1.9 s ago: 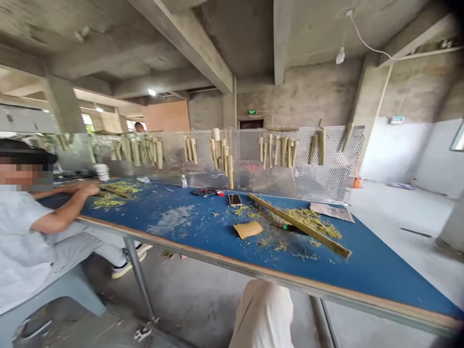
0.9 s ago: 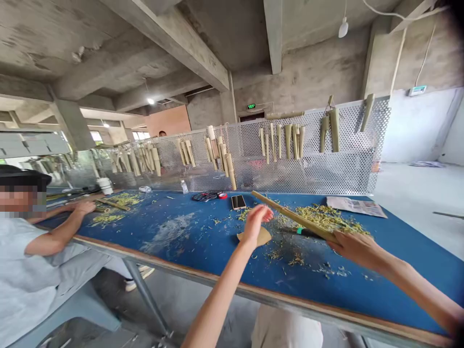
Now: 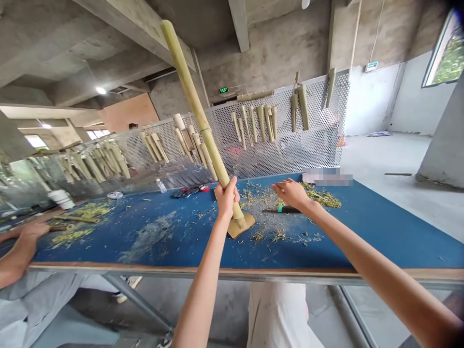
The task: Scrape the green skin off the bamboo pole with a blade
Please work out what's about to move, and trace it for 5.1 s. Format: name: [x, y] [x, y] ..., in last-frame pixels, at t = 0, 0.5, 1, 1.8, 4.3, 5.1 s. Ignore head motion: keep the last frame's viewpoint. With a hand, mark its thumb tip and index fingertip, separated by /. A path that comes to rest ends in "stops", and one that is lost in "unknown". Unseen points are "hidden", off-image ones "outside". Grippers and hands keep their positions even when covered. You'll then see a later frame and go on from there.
long bamboo pole: [207, 133] [238, 151] [252, 141] [248, 190] hidden [261, 225]
knife with black and green handle: [282, 209] [284, 208] [289, 180] [283, 183] [278, 206] [277, 205]
left hand: [241, 176]/[235, 187] [262, 188]/[255, 191] [270, 187]/[261, 197] [255, 224]/[249, 221] unknown
right hand: [272, 189]/[278, 200] [283, 207]/[287, 206] [286, 182]/[289, 184] [281, 187]/[280, 185] [270, 206]/[281, 211] [271, 204]/[282, 208]

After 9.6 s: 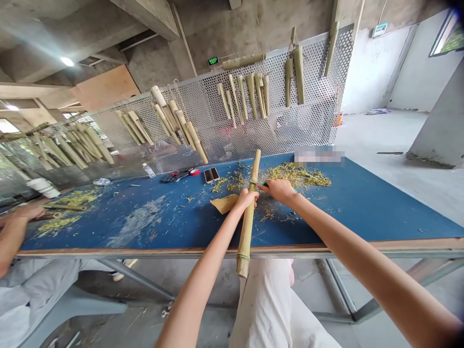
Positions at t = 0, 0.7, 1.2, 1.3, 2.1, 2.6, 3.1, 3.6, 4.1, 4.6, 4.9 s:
knife with black and green handle: [266, 186] [270, 185] [266, 187] [268, 185] [270, 184] [264, 185] [266, 185] [268, 183] [266, 184] [264, 184] [275, 179]
right hand: [258, 185]/[269, 187] [262, 186]/[272, 188] [258, 186]/[269, 187] [260, 186]/[270, 186] [261, 186]/[270, 183] [256, 184]/[266, 184] [257, 184]/[268, 184] [261, 187]/[269, 181] [258, 186]/[267, 182] [257, 184]/[267, 185] [266, 179]/[275, 179]

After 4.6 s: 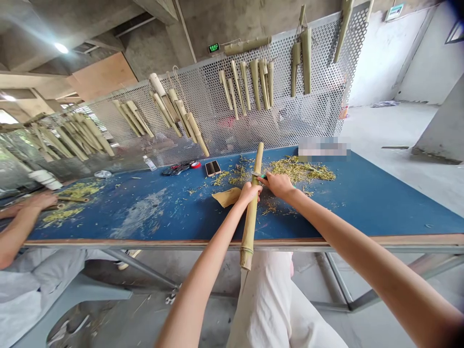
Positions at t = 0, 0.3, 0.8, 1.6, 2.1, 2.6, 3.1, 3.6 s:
long bamboo pole: [253, 198] [254, 198] [252, 193] [243, 191] [254, 170] [272, 125] [277, 123] [288, 119]
knife with black and green handle: [265, 178] [277, 173] [276, 169] [277, 177] [286, 175] stops
left hand: [260, 191]/[258, 191] [262, 192]/[259, 191] [259, 185]/[260, 186] [245, 172]/[249, 178] [246, 163]/[248, 169] [306, 208]/[308, 209] [303, 207]/[302, 204] [238, 200]/[226, 192]
right hand: [258, 178]/[268, 178] [268, 173]/[276, 173] [266, 167]/[276, 174] [262, 173]/[265, 180] [248, 178]/[256, 183] [270, 150]/[279, 158] [273, 148]/[282, 154] [283, 138]/[286, 157]

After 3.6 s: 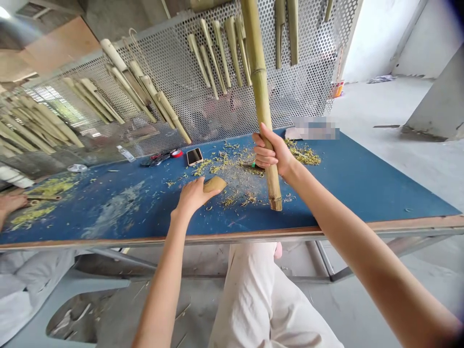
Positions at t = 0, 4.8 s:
long bamboo pole: [262, 97] [205, 114]
left hand: [219, 192]/[207, 184] [245, 166]/[234, 178]

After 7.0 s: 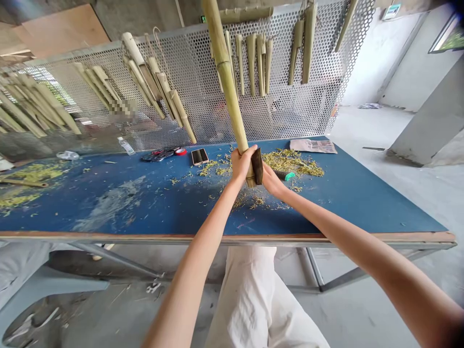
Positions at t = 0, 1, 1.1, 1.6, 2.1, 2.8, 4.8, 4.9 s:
long bamboo pole: [228, 82] [250, 86] [252, 84] [227, 126] [213, 156] [203, 154] [200, 152] [198, 152]
tan sandpaper sheet: [265, 172] [258, 186] [258, 185] [264, 191] [259, 191] [254, 182] [256, 193] [256, 191]
left hand: [258, 144]/[251, 154] [266, 139]/[263, 145] [269, 141]/[264, 146] [230, 127]/[244, 137] [214, 143]/[214, 161] [216, 147]/[211, 161] [210, 144]/[205, 161] [210, 145]/[205, 161]

